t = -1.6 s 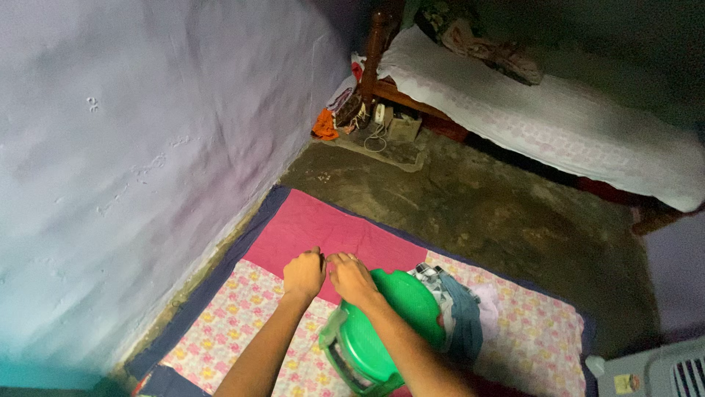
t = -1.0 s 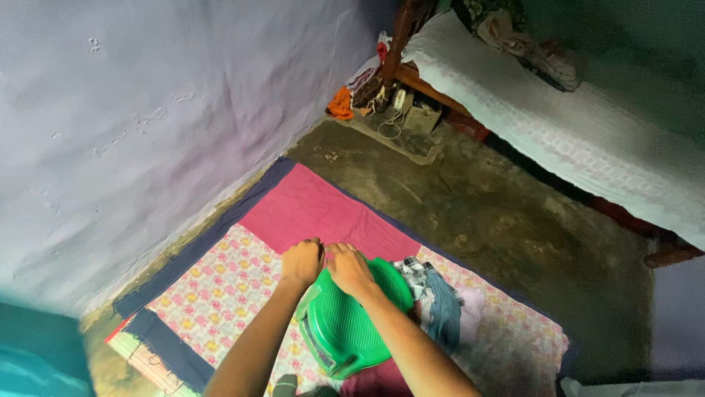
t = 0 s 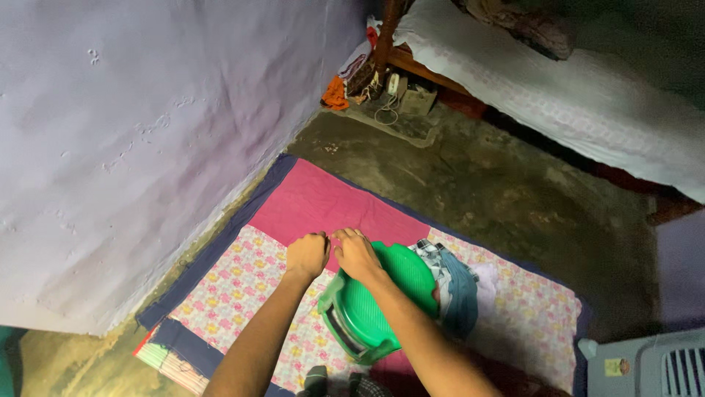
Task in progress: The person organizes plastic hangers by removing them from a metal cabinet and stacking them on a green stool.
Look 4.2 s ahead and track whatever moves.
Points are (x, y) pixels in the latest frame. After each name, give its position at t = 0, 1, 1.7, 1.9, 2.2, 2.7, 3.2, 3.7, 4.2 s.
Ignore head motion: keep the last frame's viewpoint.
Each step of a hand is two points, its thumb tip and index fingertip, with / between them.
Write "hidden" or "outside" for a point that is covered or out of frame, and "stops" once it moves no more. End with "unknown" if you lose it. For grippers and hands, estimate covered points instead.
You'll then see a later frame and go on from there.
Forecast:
left hand: (328, 239)/(321, 243) (351, 274)/(342, 274) (405, 392)/(394, 381) outside outside outside outside unknown
right hand: (337, 248)/(335, 235) (364, 298)/(365, 285) outside outside outside outside outside unknown

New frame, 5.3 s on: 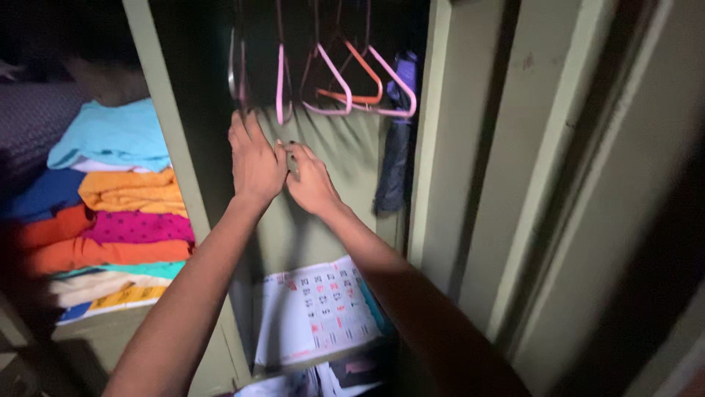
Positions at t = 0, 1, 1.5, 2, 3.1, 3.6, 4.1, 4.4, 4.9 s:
pink plastic hanger: (243, 77) (246, 59) (245, 29) (264, 93) (243, 319) outside outside outside hidden
left hand: (279, 144)/(248, 109) (249, 70)/(245, 52) (238, 25)/(237, 10) (238, 128)/(236, 113) (134, 344)/(139, 341) outside outside unknown
right hand: (292, 172)/(285, 145) (273, 122)/(263, 83) (252, 81)/(248, 48) (255, 158)/(247, 136) (252, 357)/(252, 342) outside outside outside outside

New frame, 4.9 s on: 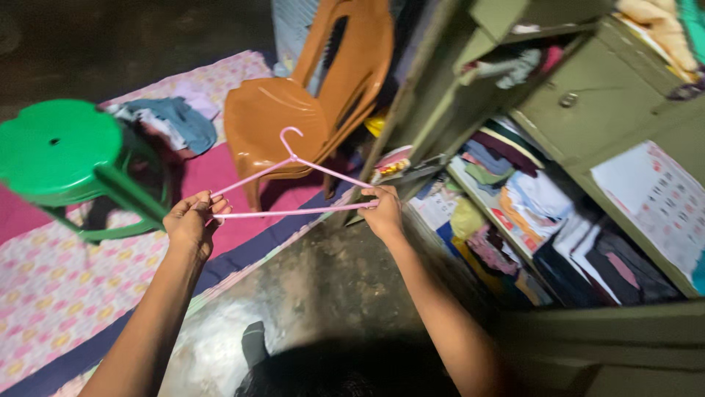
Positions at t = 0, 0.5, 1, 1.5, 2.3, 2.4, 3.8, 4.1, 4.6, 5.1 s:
pink plastic hanger: (293, 187) (199, 186) (110, 168) (76, 168) (81, 167) (82, 165) (68, 137) stops
left hand: (205, 194)/(207, 194) (98, 217)/(102, 213) (4, 213)/(11, 213) outside (75, 219)/(77, 219) (76, 220)/(79, 217) (86, 180)/(87, 181) (75, 182)/(80, 187) (78, 195)/(87, 201) (119, 206)/(123, 212)
right hand: (362, 210)/(365, 192) (289, 176)/(284, 169) (196, 152)/(197, 145) (151, 154)/(152, 146) (102, 198)/(94, 193) (103, 196)/(95, 191) (114, 172)/(107, 167) (117, 181)/(110, 176) (133, 195)/(128, 188) (178, 223)/(171, 217)

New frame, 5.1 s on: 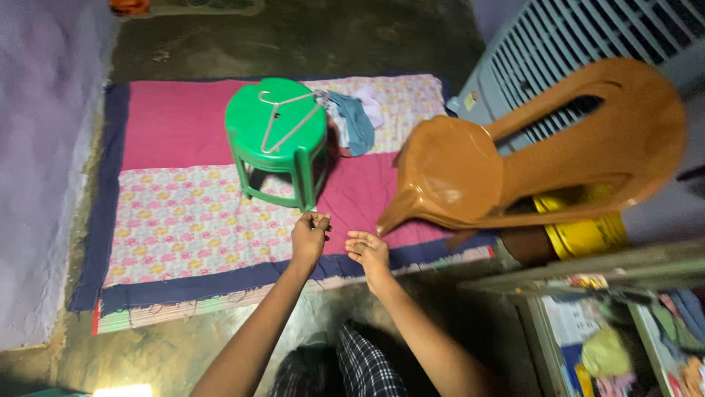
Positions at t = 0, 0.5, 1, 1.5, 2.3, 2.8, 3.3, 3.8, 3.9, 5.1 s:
left hand: (328, 214)/(325, 219) (398, 258)/(393, 263) (490, 331)/(478, 338) outside outside outside outside outside outside unknown
right hand: (355, 244)/(350, 234) (410, 285)/(407, 274) (494, 364)/(491, 349) outside outside outside outside outside outside unknown

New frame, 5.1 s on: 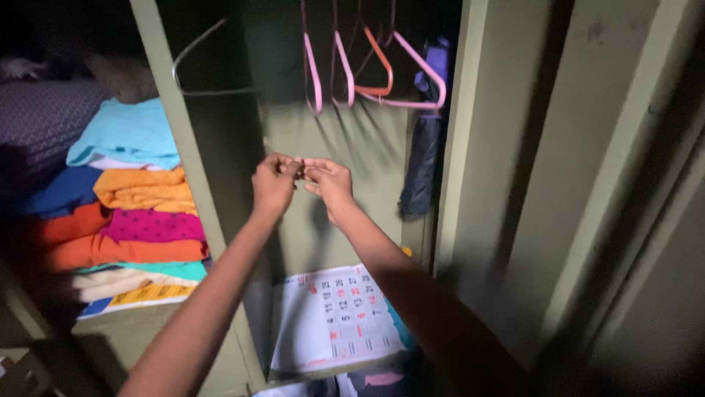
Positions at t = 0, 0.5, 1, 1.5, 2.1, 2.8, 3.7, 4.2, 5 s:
metal wire hanger: (231, 61) (231, 61) (231, 61) (246, 32) (239, 61) (224, 230) outside outside outside
left hand: (298, 160)/(294, 166) (266, 90)/(254, 96) (201, 55)/(188, 28) (215, 54)/(212, 37) (242, 132)/(221, 103) (183, 233)/(174, 239) outside outside unknown
right hand: (310, 171)/(305, 163) (276, 106)/(274, 104) (240, 100)/(222, 112) (248, 95)/(229, 89) (249, 134)/(240, 142) (242, 261)/(244, 263) (327, 346)/(323, 344) outside outside

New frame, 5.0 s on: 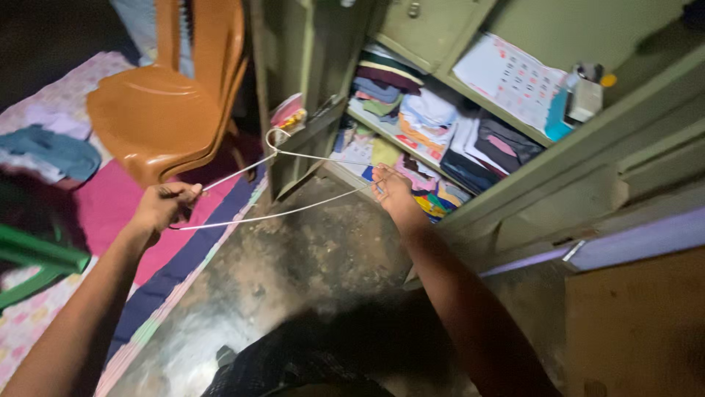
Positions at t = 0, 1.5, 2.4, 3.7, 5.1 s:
metal wire hanger: (279, 185) outside outside outside outside
left hand: (198, 189)/(201, 196) outside outside outside outside
right hand: (381, 167)/(380, 164) (68, 183)/(69, 178) outside outside outside

